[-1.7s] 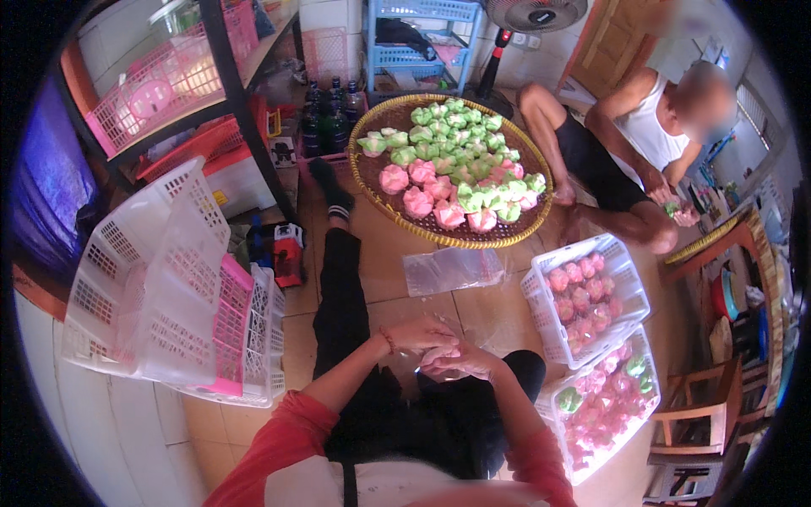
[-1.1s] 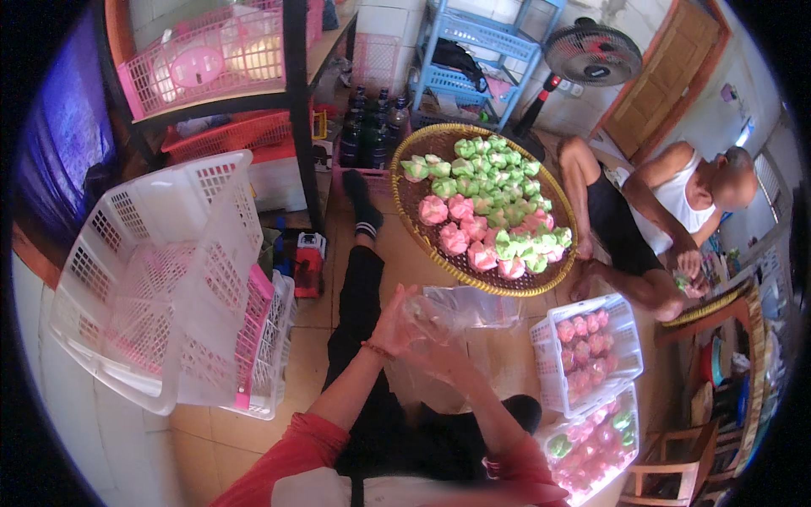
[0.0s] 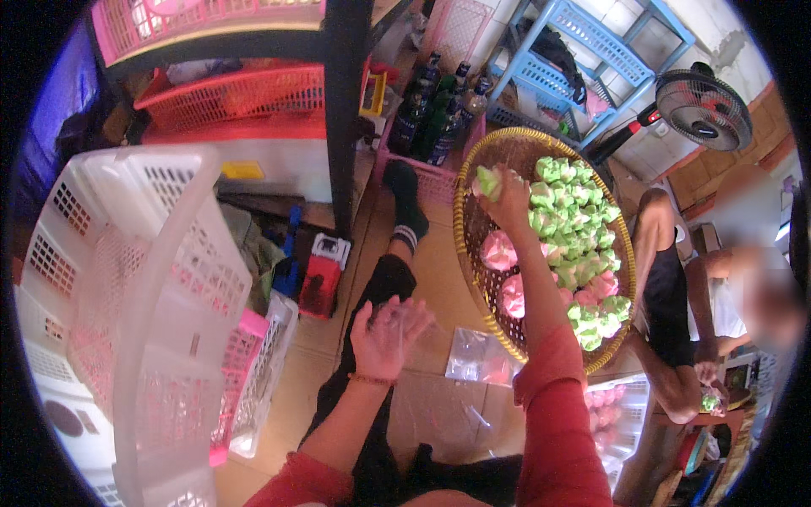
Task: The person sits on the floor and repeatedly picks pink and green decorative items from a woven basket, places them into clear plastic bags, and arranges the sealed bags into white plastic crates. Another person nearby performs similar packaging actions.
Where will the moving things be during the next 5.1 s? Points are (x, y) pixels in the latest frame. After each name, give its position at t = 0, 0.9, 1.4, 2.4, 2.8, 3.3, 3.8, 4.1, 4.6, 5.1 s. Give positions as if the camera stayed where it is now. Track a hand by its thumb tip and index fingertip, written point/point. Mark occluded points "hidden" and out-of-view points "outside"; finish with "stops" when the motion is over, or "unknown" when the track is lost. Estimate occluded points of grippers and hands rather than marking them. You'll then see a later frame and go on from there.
green steamed cake: (487, 184) (544, 477) (523, 486) outside outside outside outside outside stops
clear plastic bag: (397, 327) (491, 411) (494, 420) (470, 438) (480, 451) (478, 453) (483, 454) (491, 458) (503, 478) (489, 479)
left hand: (366, 303)/(395, 301) (472, 380)/(497, 388) (466, 397)/(479, 396) (463, 417)/(477, 419) (481, 428)/(493, 436) (478, 429)/(483, 431) (485, 433)/(493, 434) (496, 436)/(502, 437) (496, 442)/(508, 445) (488, 444)/(495, 440)
right hand: (480, 195)/(500, 161) (520, 482)/(580, 469) (500, 502)/(553, 465) outside/(536, 506) outside/(540, 506) outside outside outside (495, 494)/(506, 481) (477, 493)/(484, 480)

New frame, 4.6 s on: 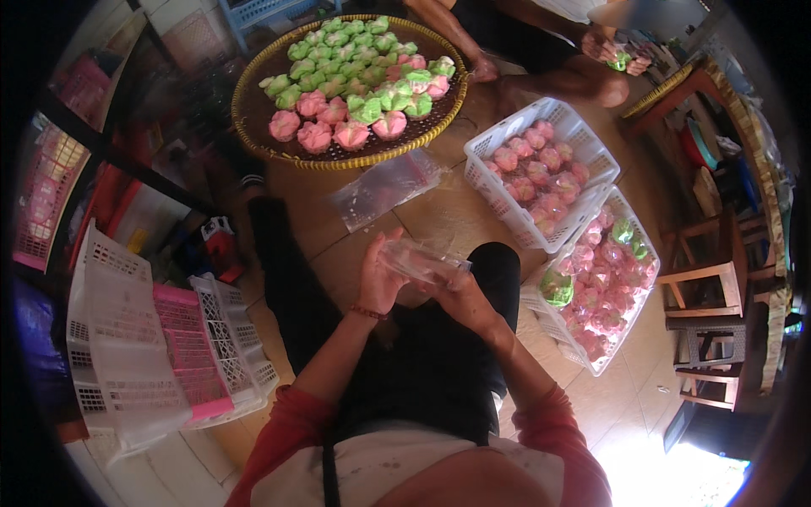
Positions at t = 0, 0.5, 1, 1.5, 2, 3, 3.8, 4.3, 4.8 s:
green steamed cake: (555, 288) (555, 288) (555, 288) (555, 288) (523, 282) (436, 277) (423, 275) (418, 289) (399, 292)
clear plastic bag: (421, 264) (419, 276) (418, 276) (416, 262) (423, 251) (403, 261) (414, 271) (411, 280) (397, 286)
left hand: (376, 237)/(401, 233) (379, 245)/(398, 241) (381, 253)/(402, 255) (380, 247)/(400, 253) (382, 234)/(406, 238) (365, 244)/(384, 242) (375, 255)/(392, 241) (394, 277)/(408, 265) (382, 281)/(402, 277)
right hand: (425, 283)/(417, 262) (414, 295)/(406, 277) (406, 302)/(393, 280) (550, 307)/(581, 278) (506, 307)/(546, 267) (430, 296)/(454, 259) (436, 298)/(445, 267) (459, 302)/(451, 284) (433, 307)/(427, 308)

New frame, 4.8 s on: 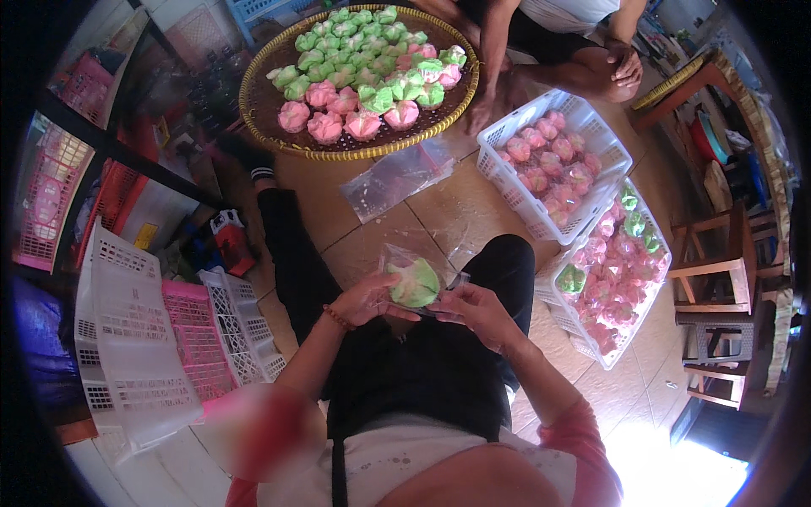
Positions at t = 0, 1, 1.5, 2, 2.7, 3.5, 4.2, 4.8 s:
green steamed cake: (413, 284) (391, 245) (398, 278) (403, 285) (367, 317) (326, 290) (387, 258) (510, 314)
clear plastic bag: (412, 278) (392, 241) (401, 269) (404, 273) (370, 310) (324, 283) (386, 253) (509, 314)
left hand: (397, 273)/(416, 269) (365, 252)/(401, 225) (388, 237)/(401, 229) (383, 241)/(389, 244) (378, 286)/(374, 282) (287, 260)/(296, 266) (358, 220)/(365, 227) (481, 305)/(480, 306)
right hand: (449, 299)/(442, 300) (433, 241)/(427, 240) (444, 257)/(439, 256) (452, 268)/(446, 266) (385, 278)/(383, 283) (410, 194)/(407, 195) (422, 240)/(420, 238) (541, 328)/(532, 323)

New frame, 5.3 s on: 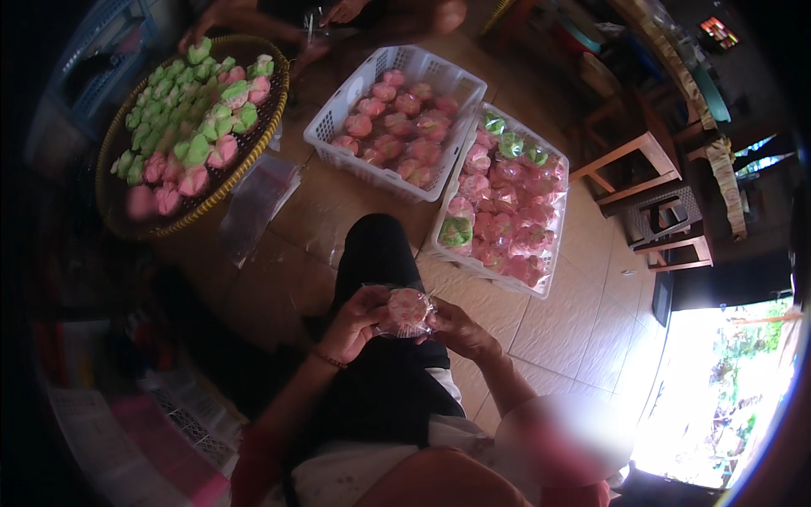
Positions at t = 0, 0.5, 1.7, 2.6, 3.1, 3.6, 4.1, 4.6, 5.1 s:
green steamed cake: (407, 312) (472, 199) stops
clear plastic bag: (407, 312) (472, 199) stops
clear plastic bag: hidden hidden (265, 269) (263, 281) (257, 284) (277, 305) (248, 278) (206, 314) (230, 316)
left hand: (385, 309)/(387, 289) (318, 291)/(328, 279) (267, 274)/(237, 261) (254, 273)/(255, 276) (255, 282)/(251, 285) (280, 294)/(279, 288) (200, 284)/(215, 269) (184, 321)/(194, 310) (202, 321)/(214, 305)
right hand: (433, 317)/(410, 304) (467, 208)/(476, 194) (301, 245)/(303, 243) (316, 251)/(320, 240) (263, 284)/(260, 273) (282, 322)/(260, 303) (239, 314)/(228, 284) (214, 275)/(204, 255) (211, 163)/(191, 131)

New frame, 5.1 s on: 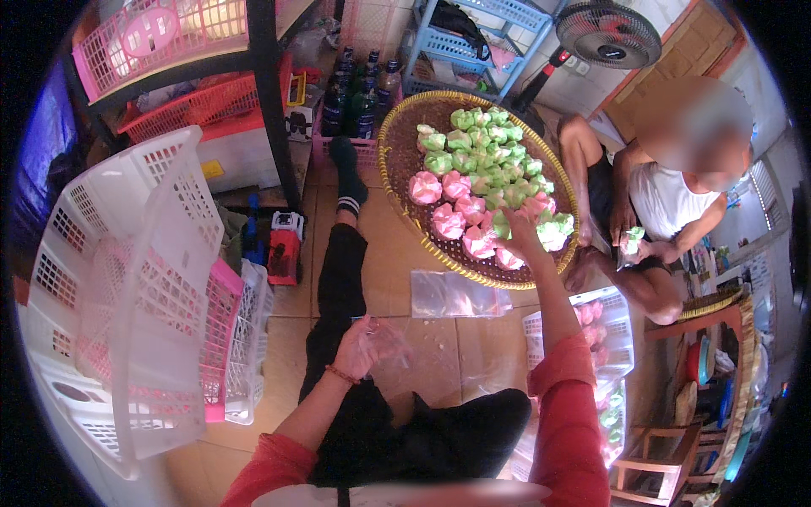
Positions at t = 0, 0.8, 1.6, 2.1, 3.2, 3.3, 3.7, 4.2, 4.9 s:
green steamed cake: (430, 139) (430, 139) (430, 140) (405, 144) (511, 389) (500, 399) (495, 395) (485, 384) (481, 390)
green steamed cake: (506, 223) (473, 263) hidden hidden (503, 221) stops
clear plastic bag: (387, 342) (430, 328) (401, 327) (391, 319) (416, 334) (422, 340) (434, 346) (433, 347) (449, 368)
left hand: (364, 317)/(385, 320) (428, 291)/(451, 288) (388, 289)/(411, 286) (369, 280)/(401, 275) (397, 298)/(417, 311) (402, 298)/(425, 313) (413, 304)/(438, 314) (412, 317)/(431, 316) (415, 332)/(435, 339)
right hand: (490, 244)/(502, 205) (464, 280)/(474, 236) (428, 151)/(447, 124) (399, 149)/(415, 134) (492, 403)/(517, 367) (480, 413)/(509, 382) (472, 405)/(512, 376) (465, 396)/(495, 364) (473, 399)/(493, 373)

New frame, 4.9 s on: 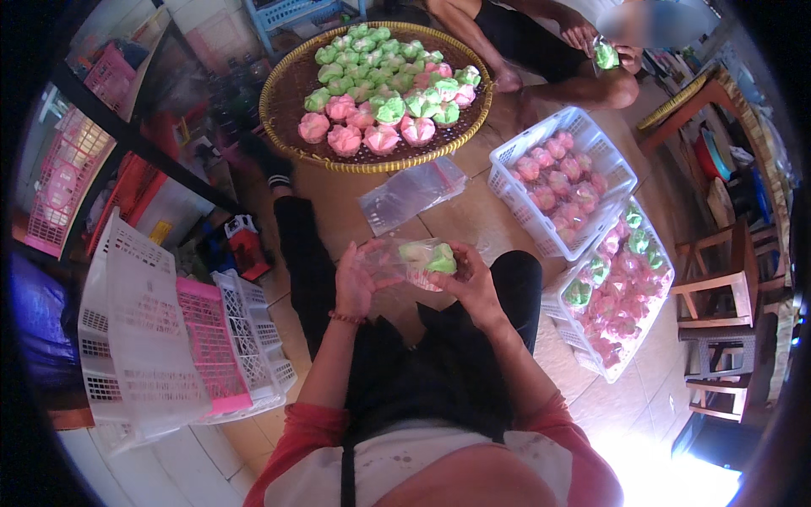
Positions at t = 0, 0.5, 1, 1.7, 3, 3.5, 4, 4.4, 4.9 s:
green steamed cake: (428, 264) (432, 268) (434, 284) (408, 274) (416, 279) (413, 284) (400, 309) (383, 295) (337, 281)
clear plastic bag: (400, 260) (418, 268) (429, 284) (421, 274) (424, 267) (423, 278) (414, 306) (389, 283) (339, 277)
left hand: (351, 243)/(381, 241) (373, 254)/(395, 247) (407, 265)/(429, 272) (385, 264)/(419, 261) (404, 234)/(413, 233) (398, 248)/(404, 251) (413, 285)/(409, 284) (367, 260)/(371, 265) (304, 255)/(311, 260)
right hand: (430, 277)/(446, 243) (439, 286)/(456, 256) (450, 308)/(460, 277) (443, 286)/(435, 283) (461, 262)/(456, 260) (478, 253)/(463, 255) (415, 280)/(414, 284) (423, 238)/(422, 237) (429, 261)/(430, 257)

